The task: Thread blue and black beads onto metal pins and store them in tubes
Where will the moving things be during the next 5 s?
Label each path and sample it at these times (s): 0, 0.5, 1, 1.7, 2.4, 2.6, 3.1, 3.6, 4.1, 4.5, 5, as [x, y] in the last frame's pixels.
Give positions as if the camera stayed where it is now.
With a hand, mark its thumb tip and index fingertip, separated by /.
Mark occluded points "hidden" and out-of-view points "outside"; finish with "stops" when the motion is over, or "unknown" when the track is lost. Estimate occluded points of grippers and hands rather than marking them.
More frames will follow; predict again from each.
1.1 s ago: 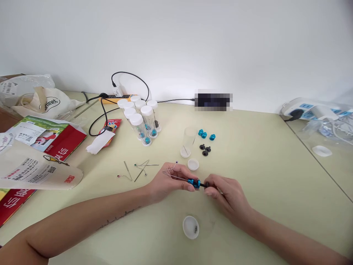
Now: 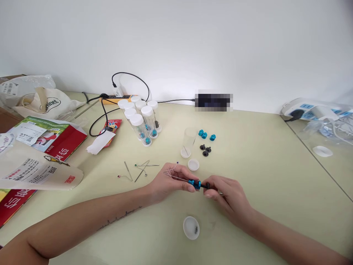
right hand: [206, 188]/[205, 192] [207, 184]/[202, 182] [206, 185]/[206, 188] [207, 186]/[206, 189] [206, 186]/[205, 189] [209, 187]/[208, 195] [208, 185]/[203, 183] [208, 189]/[205, 192] [208, 189]/[206, 193] [208, 187]/[205, 190] [206, 186]/[204, 187]

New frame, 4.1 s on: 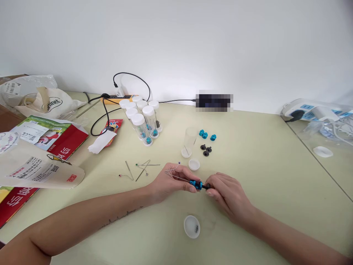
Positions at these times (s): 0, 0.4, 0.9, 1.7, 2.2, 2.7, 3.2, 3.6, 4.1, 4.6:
blue and black bead assembly on metal pins: [196, 184] [196, 182] [195, 180] [196, 181] [196, 181] [196, 180] [196, 180] stops
left hand: [198, 192]/[197, 180] [197, 190]/[196, 179] [197, 188]/[196, 177] [197, 188]/[197, 178] [197, 189]/[197, 178] [198, 188]/[197, 178] [198, 187]/[197, 177] [195, 182]/[194, 173] stops
right hand: [209, 188]/[207, 192] [209, 186]/[206, 189] [207, 185]/[205, 186] [208, 186]/[207, 188] [208, 184]/[206, 187] [207, 185]/[206, 186] [207, 185]/[203, 184] [206, 183]/[201, 176] [207, 184]/[203, 183] [208, 181]/[203, 181]

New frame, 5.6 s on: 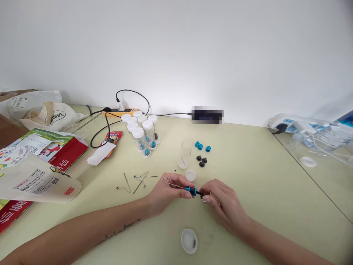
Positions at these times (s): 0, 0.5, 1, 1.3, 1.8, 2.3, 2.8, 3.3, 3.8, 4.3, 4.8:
left hand: [193, 197]/[192, 187] [193, 197]/[192, 187] [191, 191]/[193, 185] [192, 192]/[193, 186] [190, 188]/[190, 183] [189, 186]/[189, 181] [192, 191]/[192, 184] stops
right hand: [205, 194]/[202, 197] [203, 195]/[202, 197] [202, 194]/[199, 191] [203, 195]/[200, 192] [213, 200]/[198, 185] [215, 200]/[197, 182] [202, 192]/[199, 191] [204, 193]/[202, 198] [202, 193]/[201, 195] [204, 193]/[202, 198] [204, 195]/[202, 199]

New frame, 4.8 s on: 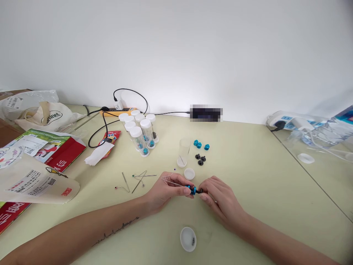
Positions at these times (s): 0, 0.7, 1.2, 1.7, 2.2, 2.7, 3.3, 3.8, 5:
right hand: [202, 193]/[201, 197] [201, 193]/[199, 194] [202, 193]/[201, 197] [202, 190]/[195, 187] [201, 191]/[196, 187] [200, 192]/[198, 190] [200, 192]/[199, 192] [199, 193]/[196, 188] [200, 192]/[197, 191]

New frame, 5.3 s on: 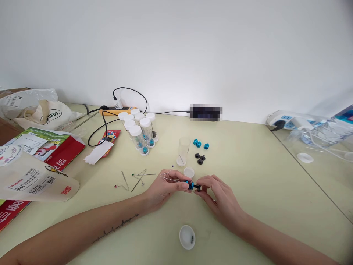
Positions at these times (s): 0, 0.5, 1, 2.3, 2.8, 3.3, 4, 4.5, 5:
right hand: [200, 189]/[195, 187] [199, 190]/[196, 188] [198, 192]/[195, 187] [199, 189]/[195, 186] [200, 191]/[199, 193] [199, 191]/[198, 192] [199, 193]/[199, 195] [198, 192]/[197, 190] [199, 193]/[199, 196]

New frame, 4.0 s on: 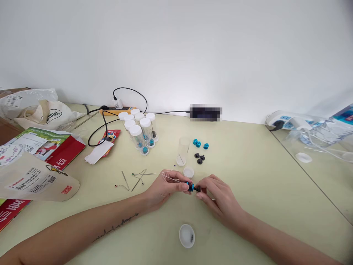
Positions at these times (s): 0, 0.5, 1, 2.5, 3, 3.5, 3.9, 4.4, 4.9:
right hand: [199, 192]/[199, 195] [198, 191]/[197, 190] [198, 192]/[199, 196] [203, 192]/[201, 195] [199, 190]/[196, 190] [202, 190]/[194, 186] [202, 190]/[195, 191] [202, 190]/[193, 182] [202, 190]/[193, 181]

